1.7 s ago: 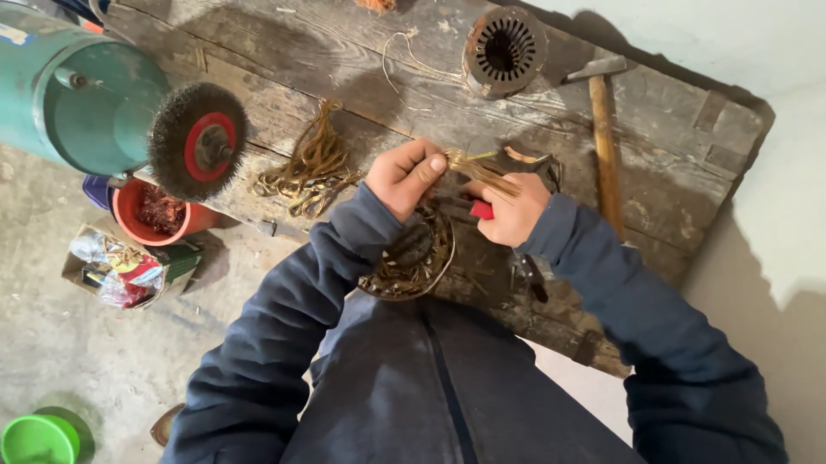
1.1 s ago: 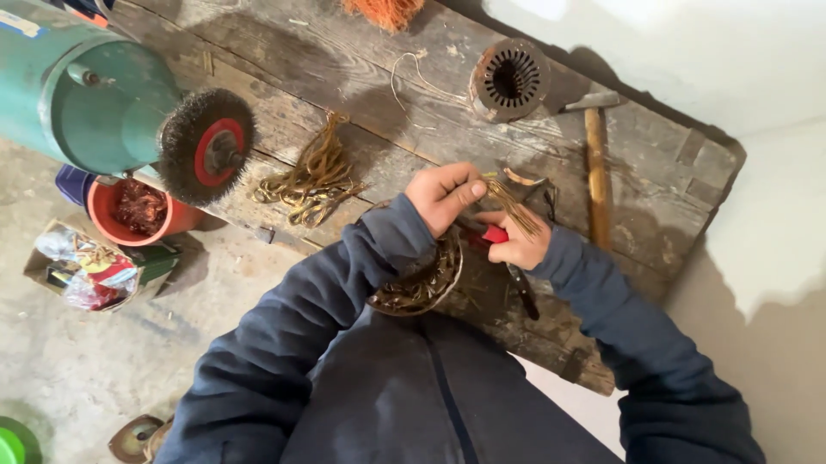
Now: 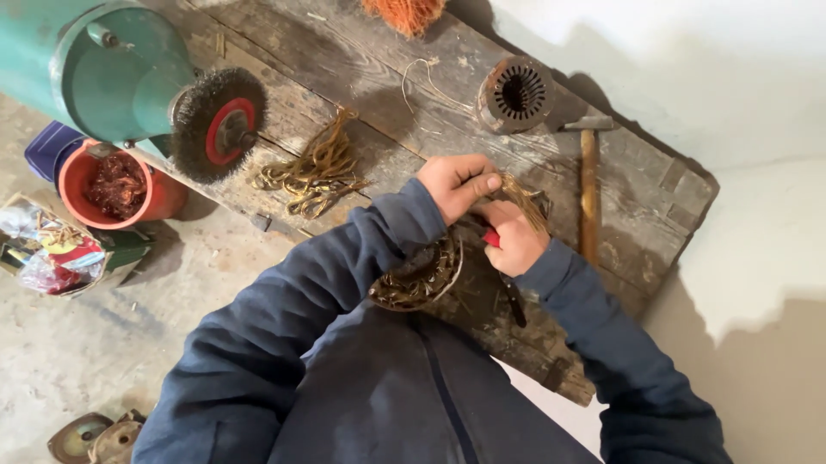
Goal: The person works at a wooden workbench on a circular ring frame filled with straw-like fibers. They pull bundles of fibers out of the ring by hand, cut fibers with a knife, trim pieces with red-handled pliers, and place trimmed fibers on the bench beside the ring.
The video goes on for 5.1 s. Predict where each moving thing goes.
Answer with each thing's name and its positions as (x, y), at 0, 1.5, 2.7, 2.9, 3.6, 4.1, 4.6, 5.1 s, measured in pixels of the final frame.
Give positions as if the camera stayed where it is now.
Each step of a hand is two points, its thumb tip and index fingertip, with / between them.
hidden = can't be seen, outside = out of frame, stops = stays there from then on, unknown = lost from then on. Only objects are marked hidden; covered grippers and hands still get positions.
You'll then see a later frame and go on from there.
red-handled pliers: (488, 236) (501, 229) (500, 206) stops
bundle of golden fibers: (514, 195) (540, 131) (480, 215) (483, 206) (478, 217) (512, 234) (512, 288) (506, 310)
left hand: (498, 181)/(494, 182) (504, 123)/(505, 133) (451, 204)/(442, 214) (431, 208)/(459, 215) (433, 225)/(451, 221) (491, 240)/(493, 250) (499, 291)/(501, 290) (480, 294)/(515, 301)
right hand: (488, 237)/(470, 210) (502, 239)/(494, 199) (441, 251)/(461, 253) (446, 260)/(467, 256) (449, 270)/(476, 259) (536, 245)/(546, 217) (510, 302)/(535, 283) (504, 328)/(509, 334)

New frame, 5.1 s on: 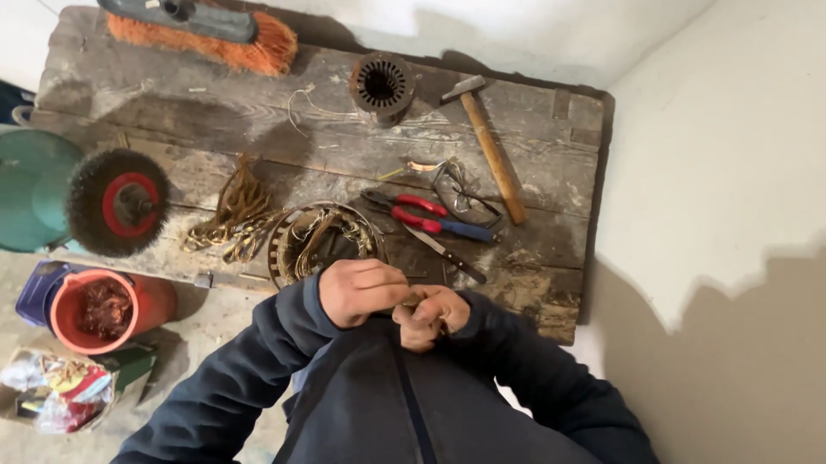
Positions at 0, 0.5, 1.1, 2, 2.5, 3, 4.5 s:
bundle of golden fibers: (410, 302) (403, 277) (405, 318) (289, 324) (210, 229) hidden hidden
left hand: (381, 297)/(406, 290) (421, 289)/(399, 273) (386, 328)/(397, 313) (248, 318)/(245, 313) (218, 237)/(206, 234) (247, 256)/(241, 237) (291, 282)/(283, 264)
right hand: (417, 320)/(428, 323) (406, 293)/(415, 287) (398, 339)/(415, 340) (311, 339)/(325, 352) (314, 270)/(323, 234) (332, 288)/(329, 261) (348, 256)/(336, 260)

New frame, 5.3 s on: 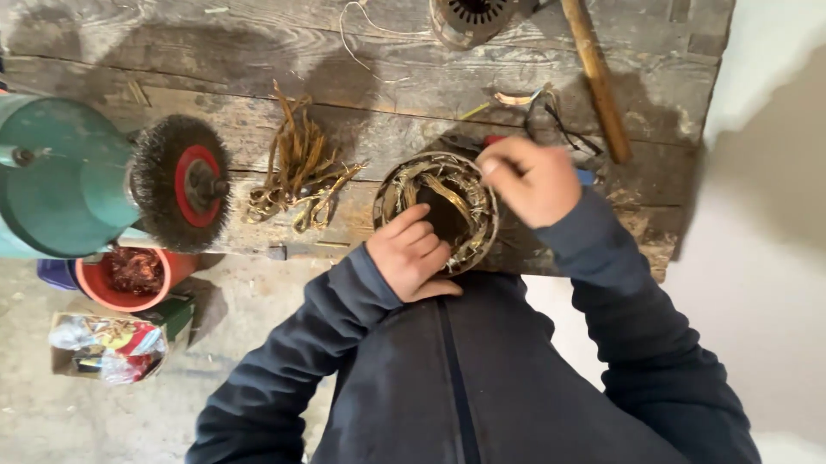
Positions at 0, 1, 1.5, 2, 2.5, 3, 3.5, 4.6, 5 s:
red-handled pliers: (485, 143) (478, 157) (563, 211) (531, 276) (530, 243) (544, 253) (494, 304) (497, 317) (506, 266)
large slotted metal ring frame: (436, 213) (421, 209) (425, 206) (428, 210) (432, 209) (431, 212) (409, 201) (418, 195) (421, 213)
left hand: (457, 288)/(446, 247) (440, 237)/(442, 220) (447, 225)/(451, 205) (461, 216)/(456, 204) (444, 216)/(456, 207) (451, 204)/(450, 183) (440, 190)/(438, 173) (421, 217)/(440, 190) (460, 231)/(451, 224)
right hand: (480, 175)/(477, 172) (480, 167)/(489, 138) (554, 229)/(549, 222) (519, 319)/(515, 272) (546, 255)/(549, 208) (543, 286)/(547, 236) (492, 343)/(488, 301) (494, 348)/(493, 301) (502, 299)/(496, 249)

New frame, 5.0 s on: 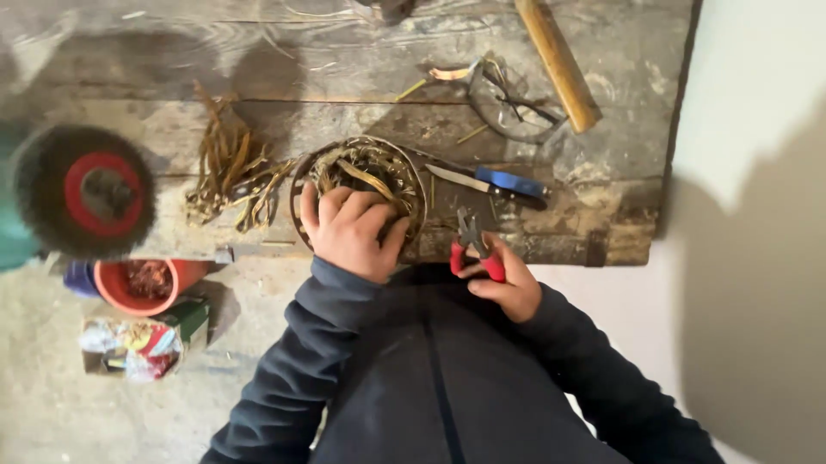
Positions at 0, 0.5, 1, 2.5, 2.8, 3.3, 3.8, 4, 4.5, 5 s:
red-handled pliers: (475, 250) (521, 217) (520, 213) (505, 248) (485, 242) (478, 220) (486, 229) (486, 228) (511, 233) (516, 228)
large slotted metal ring frame: (360, 200) (372, 192) (379, 205) (388, 199) (396, 194) (402, 191) (394, 198) (397, 200) (389, 198) (387, 191)
left hand: (405, 218)/(393, 211) (405, 227)/(397, 218) (407, 239)/(393, 234) (415, 205)/(414, 202) (404, 200)/(412, 191) (415, 195)/(423, 188) (427, 190)/(423, 177) (425, 190)/(426, 175) (441, 222)/(416, 215) (433, 214)/(401, 204)
right hand: (474, 285)/(470, 229) (521, 254)/(508, 197) (522, 249)/(508, 191) (522, 265)/(512, 202) (502, 249)/(509, 187) (506, 232)/(499, 192) (493, 247)/(486, 212) (492, 255)/(476, 215) (509, 258)/(501, 213) (505, 262)/(498, 216)

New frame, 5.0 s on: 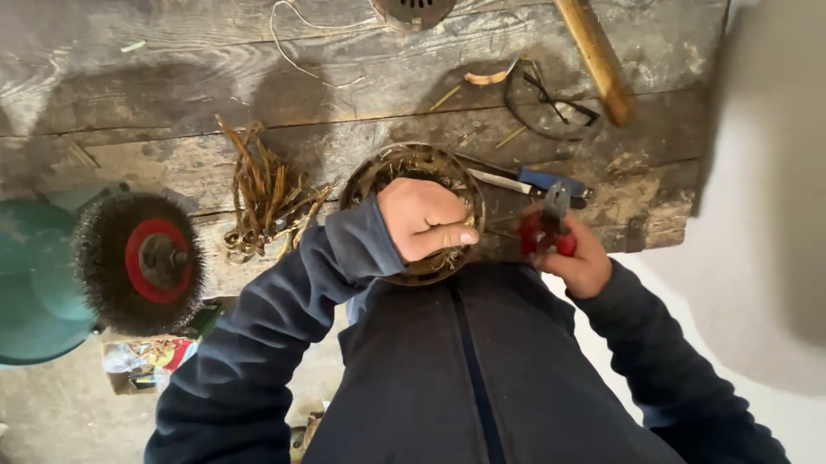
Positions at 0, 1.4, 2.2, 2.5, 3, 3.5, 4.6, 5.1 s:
red-handled pliers: (550, 226) (527, 252) (519, 248) (510, 243) (505, 237) (508, 237) (535, 235) (540, 206)
bundle of golden fibers: (470, 224) (368, 127) (365, 195) (364, 172) (354, 170) (373, 184) (419, 122) (347, 118)
left hand: (475, 242)/(434, 231) (296, 118)/(335, 128) (296, 185)/(338, 188) (376, 260)/(366, 248) (435, 252)/(420, 250) (360, 190)/(367, 208) (401, 146)/(391, 118) (351, 154)/(349, 141)
right hand: (543, 263)/(527, 215) (528, 274)/(520, 231) (521, 267)/(517, 227) (512, 263)/(510, 224) (509, 258)/(506, 220) (512, 258)/(509, 220) (526, 261)/(518, 220) (537, 211)/(540, 182)

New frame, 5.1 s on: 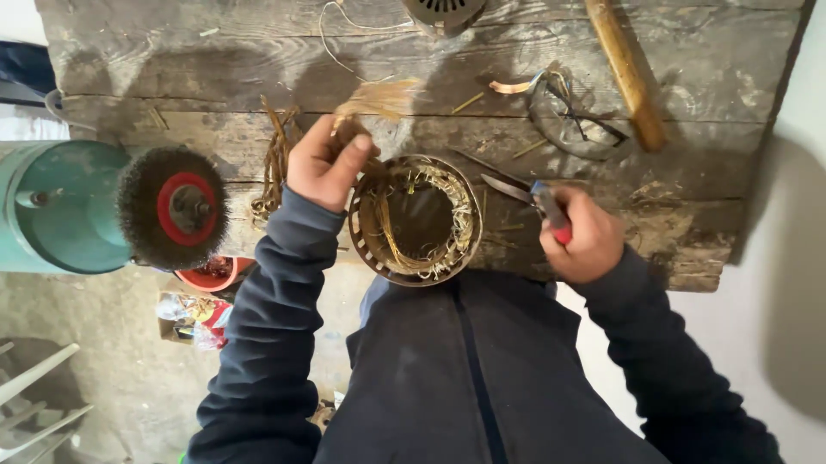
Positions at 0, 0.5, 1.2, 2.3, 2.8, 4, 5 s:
red-handled pliers: (552, 217) (497, 124) (440, 127) (442, 152) (450, 146) (441, 147) (475, 205)
bundle of golden fibers: (365, 107) (405, 124) (407, 143) (390, 120) (381, 115) (317, 141) (291, 266)
left hand: (364, 141)/(366, 129) (386, 150)/(378, 140) (394, 162)/(393, 138) (363, 139)/(383, 166) (352, 141)/(374, 167) (285, 179)/(340, 165) (201, 288)/(264, 274)
right hand: (549, 222)/(555, 192) (495, 142)/(468, 96) (432, 152)/(399, 107) (448, 148)/(429, 120) (465, 155)/(440, 117) (439, 154)/(412, 133) (475, 210)/(468, 173)

